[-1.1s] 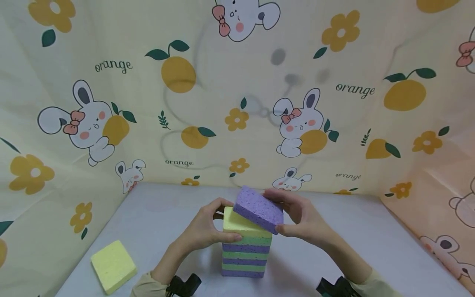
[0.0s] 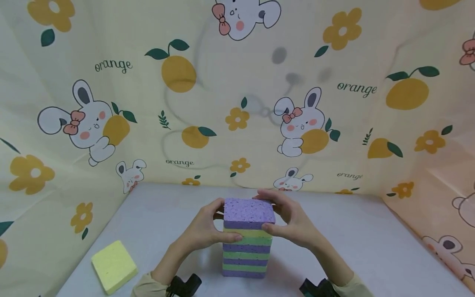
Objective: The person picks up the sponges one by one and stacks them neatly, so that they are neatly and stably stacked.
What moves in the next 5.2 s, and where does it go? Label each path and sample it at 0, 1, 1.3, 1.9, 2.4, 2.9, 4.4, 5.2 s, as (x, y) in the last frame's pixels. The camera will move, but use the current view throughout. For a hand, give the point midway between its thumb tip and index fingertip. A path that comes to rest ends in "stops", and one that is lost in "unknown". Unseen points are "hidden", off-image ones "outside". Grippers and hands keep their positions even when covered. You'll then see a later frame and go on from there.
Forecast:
yellow sponge: (114, 266) (114, 266) (114, 266) (114, 266) (114, 266) (137, 261) (142, 244) (142, 237)
left hand: (243, 221) (243, 222) (242, 221) (180, 234) (125, 246) (129, 255) (132, 242) (131, 238)

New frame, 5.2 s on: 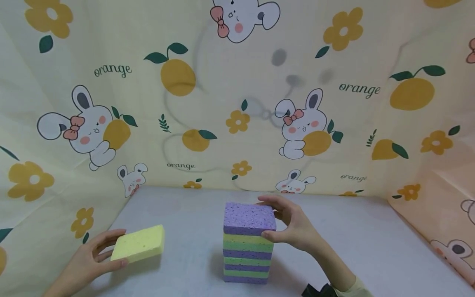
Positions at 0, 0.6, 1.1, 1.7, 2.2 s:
yellow sponge: (139, 244) (142, 240) (149, 223) (232, 205) hidden
left hand: (132, 243) (134, 240) (142, 228) (211, 206) unknown

